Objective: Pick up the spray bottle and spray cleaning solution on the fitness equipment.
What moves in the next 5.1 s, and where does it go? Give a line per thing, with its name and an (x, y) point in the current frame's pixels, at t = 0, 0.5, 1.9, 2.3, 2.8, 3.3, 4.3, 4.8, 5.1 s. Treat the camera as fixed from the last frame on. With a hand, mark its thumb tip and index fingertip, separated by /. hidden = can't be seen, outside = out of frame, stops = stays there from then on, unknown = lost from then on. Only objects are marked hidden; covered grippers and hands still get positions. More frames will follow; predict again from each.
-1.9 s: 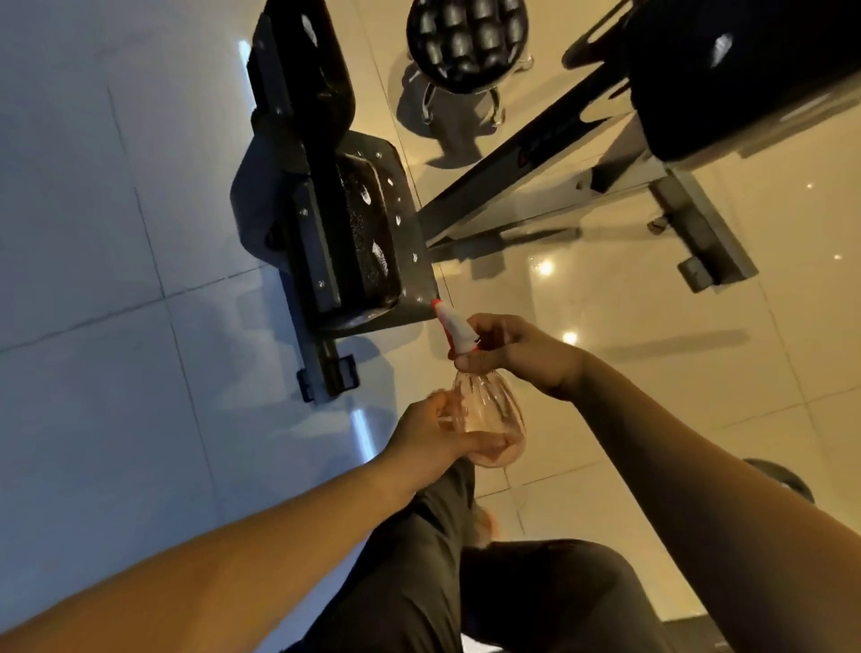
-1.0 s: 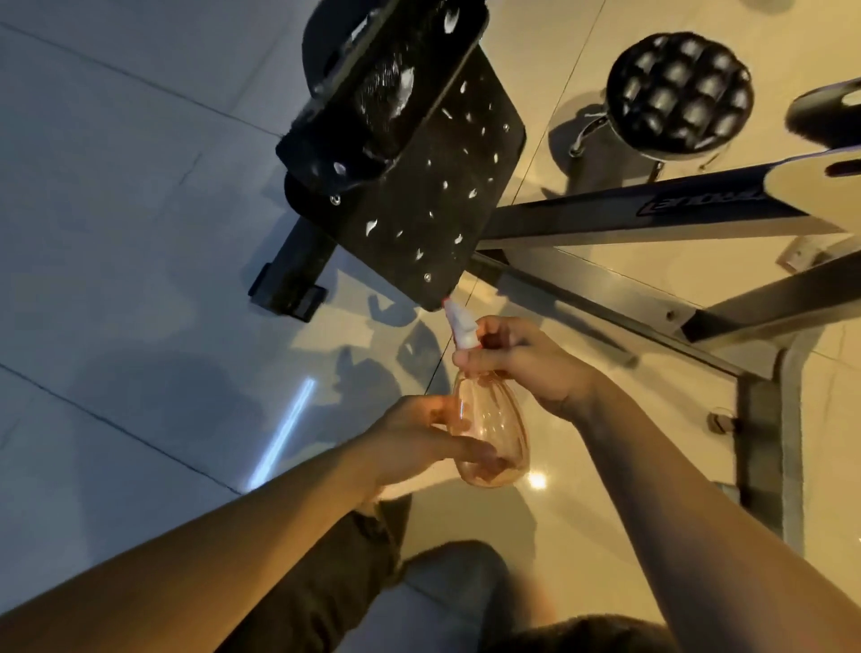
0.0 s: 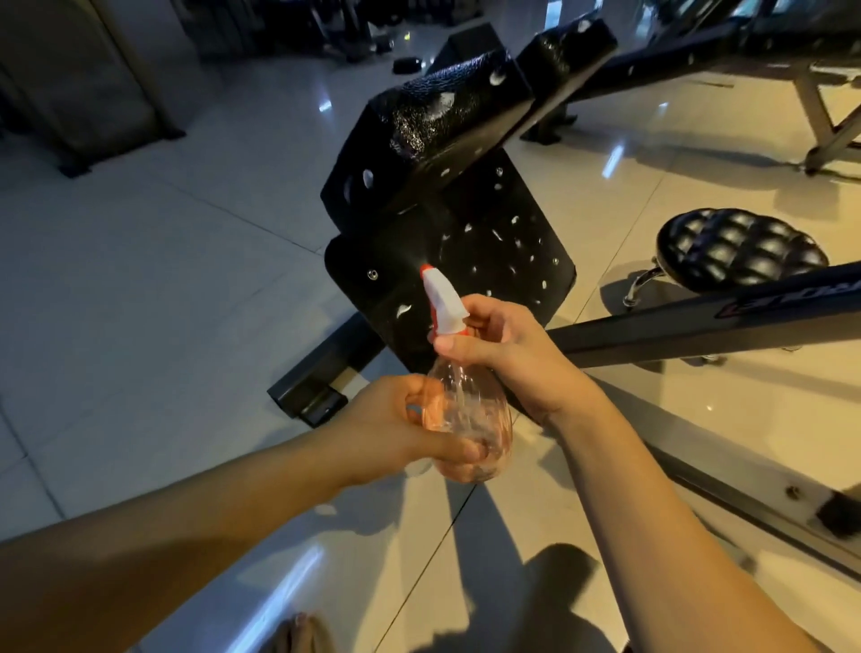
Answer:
pink spray bottle with white and red trigger: (461, 388) (488, 369) (518, 357) hidden hidden hidden hidden hidden hidden
left hand: (476, 451)/(466, 404) (491, 445)/(478, 368) (471, 469)/(518, 386) unknown
right hand: (435, 343)/(433, 320) (482, 336)/(469, 285) (513, 260)/(569, 252) unknown

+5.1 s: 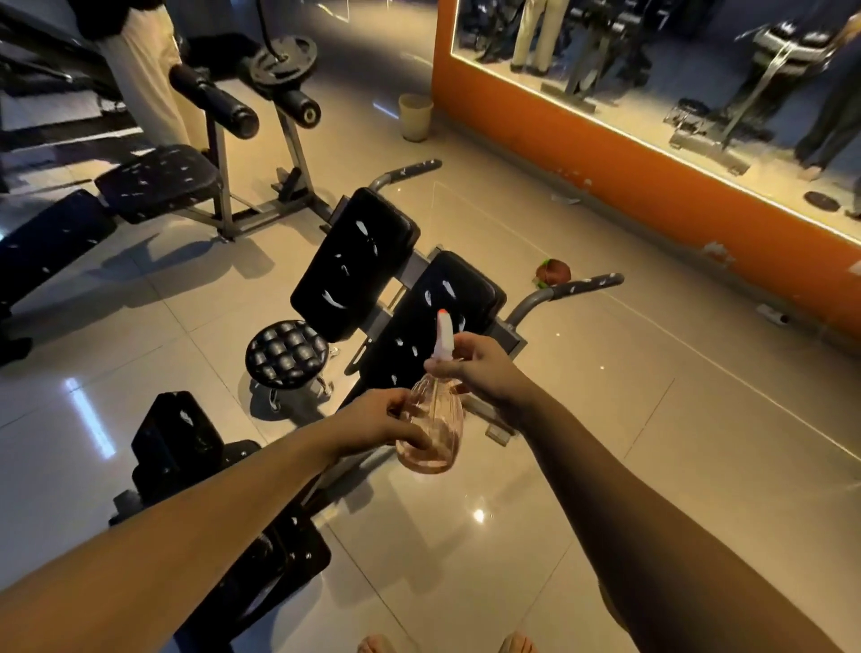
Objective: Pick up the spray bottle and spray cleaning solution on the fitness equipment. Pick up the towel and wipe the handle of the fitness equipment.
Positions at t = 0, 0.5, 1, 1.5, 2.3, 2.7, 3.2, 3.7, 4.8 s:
pink spray bottle with white and red trigger: (433, 407) (467, 404) (633, 362) outside (764, 189) (703, 190) (623, 249) (591, 272) (595, 277)
left hand: (423, 443)/(429, 411) (454, 426)/(460, 409) (626, 394)/(597, 366) (847, 306)/(805, 270) (771, 209)/(743, 197) (704, 206)/(684, 201) (626, 259)/(612, 258) (591, 284)/(581, 281) (545, 270)/(542, 269)
right hand: (426, 364)/(431, 353) (461, 346)/(470, 349) (627, 317)/(616, 310) outside (781, 183)/(778, 184) (711, 185)/(711, 183) (628, 244)/(627, 245) (593, 261)/(592, 263) (590, 278)/(590, 276)

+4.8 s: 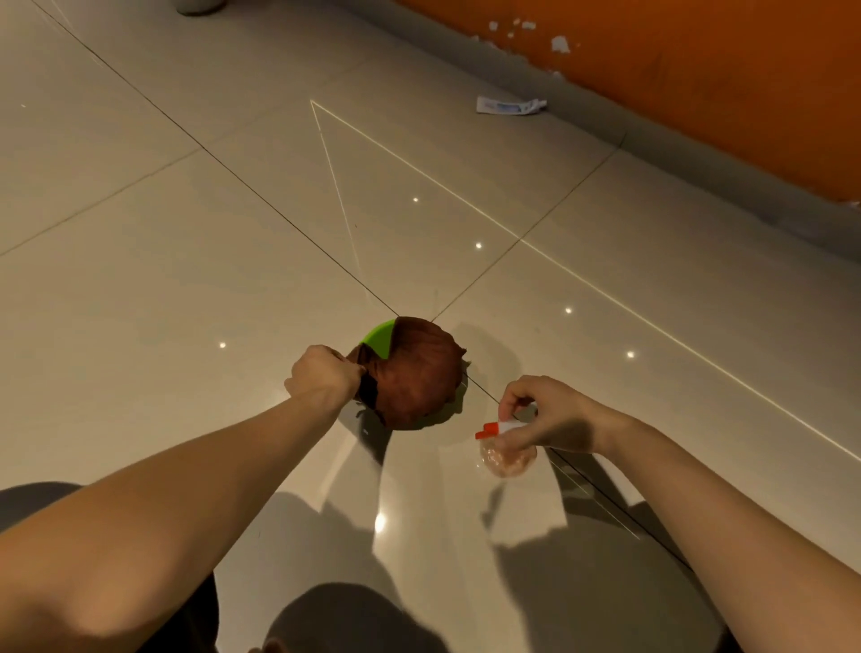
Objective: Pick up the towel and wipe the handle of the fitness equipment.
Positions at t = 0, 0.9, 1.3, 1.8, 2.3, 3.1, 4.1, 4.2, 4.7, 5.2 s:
brown towel: (412, 373) (441, 339) (450, 314) hidden hidden hidden hidden hidden hidden hidden
left hand: (363, 372)/(352, 372) (445, 259)/(428, 265) (421, 248)/(412, 249) unknown
right hand: (492, 443)/(501, 421) (473, 319)/(459, 307) (480, 296)/(470, 295) unknown

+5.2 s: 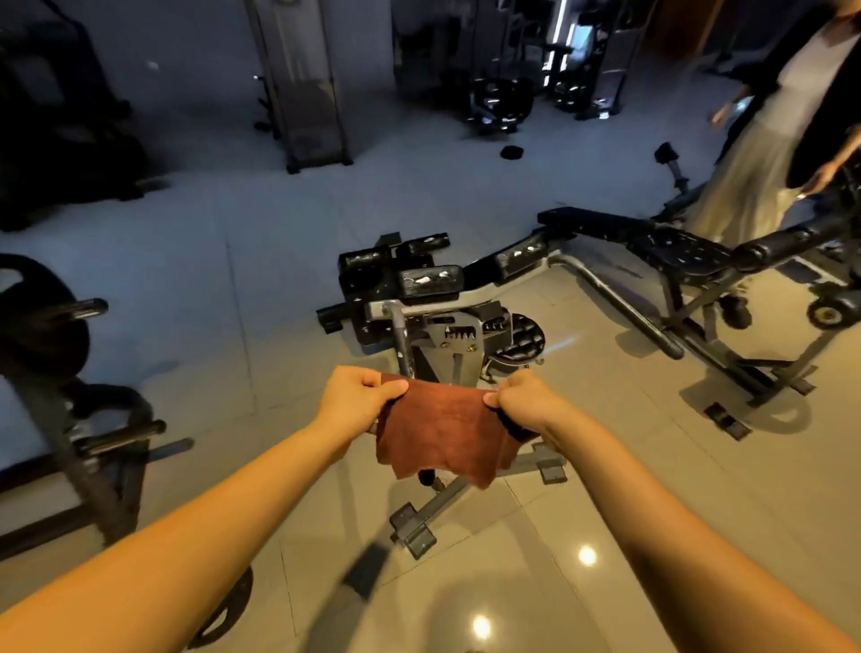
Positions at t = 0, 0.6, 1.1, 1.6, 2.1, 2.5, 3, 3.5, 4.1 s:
brown towel: (444, 428) (462, 361) (437, 366) (433, 374) (430, 379) (425, 380) (393, 381) (384, 341) (388, 356)
left hand: (405, 381)/(392, 404) (464, 365)/(470, 348) (433, 359)/(433, 359) (420, 360)/(420, 367) (395, 356)/(414, 362) (419, 371)/(417, 378) (389, 375)/(390, 372) (388, 332)/(385, 316) (395, 343)/(398, 335)
right hand: (486, 398)/(494, 408) (461, 339)/(445, 353) (450, 343)/(442, 340) (446, 363)/(435, 351) (451, 353)/(440, 366) (437, 389)/(440, 364) (415, 387)/(417, 373) (415, 354)/(415, 355) (411, 359)/(410, 362)

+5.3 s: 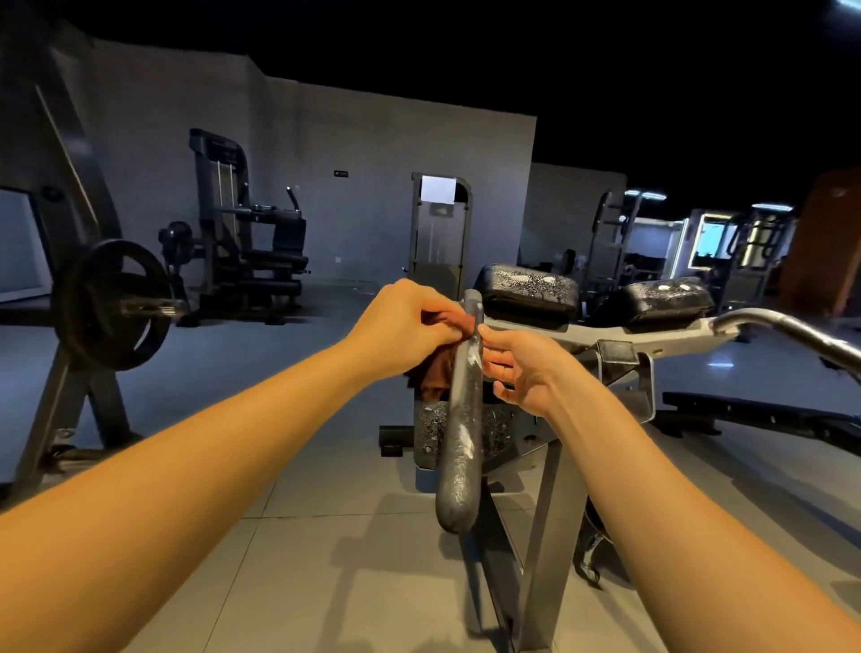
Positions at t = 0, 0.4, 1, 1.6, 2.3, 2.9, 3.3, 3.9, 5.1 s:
brown towel: (439, 355) (433, 411) (433, 383) (440, 347) (441, 330) (438, 358) (422, 408) (410, 470) (422, 413)
left hand: (458, 328)/(471, 328) (465, 384)/(483, 382) (473, 353)/(485, 350) (464, 313)/(477, 316) (467, 293)/(478, 299) (464, 330)/(476, 333) (447, 374)/(465, 371) (442, 427)/(460, 429) (451, 380)/(471, 374)

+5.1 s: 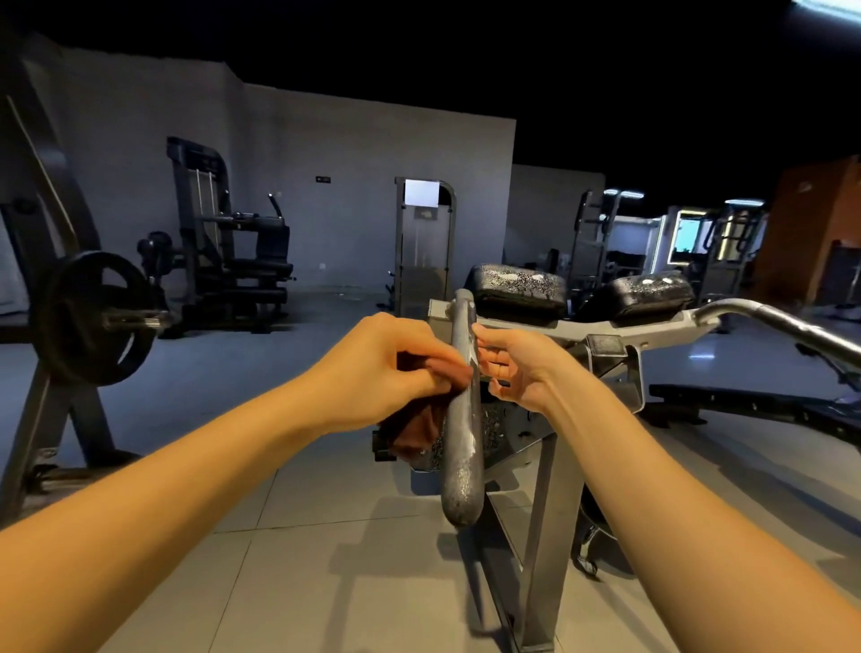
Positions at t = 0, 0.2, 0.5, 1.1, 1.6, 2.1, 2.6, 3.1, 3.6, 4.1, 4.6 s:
brown towel: (422, 411) (432, 378) (439, 327) (433, 355) (415, 471) (407, 487) (413, 479) (427, 439) (413, 448) (435, 339) (435, 341)
left hand: (449, 377)/(469, 371) (464, 340)/(477, 341) (455, 290)/(469, 294) (457, 311)/(469, 313) (451, 418)/(470, 416) (445, 437)/(462, 426) (457, 429)/(479, 423) (463, 394)/(481, 391) (443, 402)/(460, 397) (448, 304)/(462, 302) (455, 297)/(469, 301)
right hand: (466, 329)/(469, 340) (468, 331)/(467, 342) (465, 328)/(469, 339) (465, 326)/(470, 347) (462, 404)/(468, 421) (464, 403)/(468, 422) (467, 402)/(467, 418) (468, 405)/(471, 423) (465, 405)/(470, 427) (463, 406)/(467, 424) (464, 407)/(464, 423)

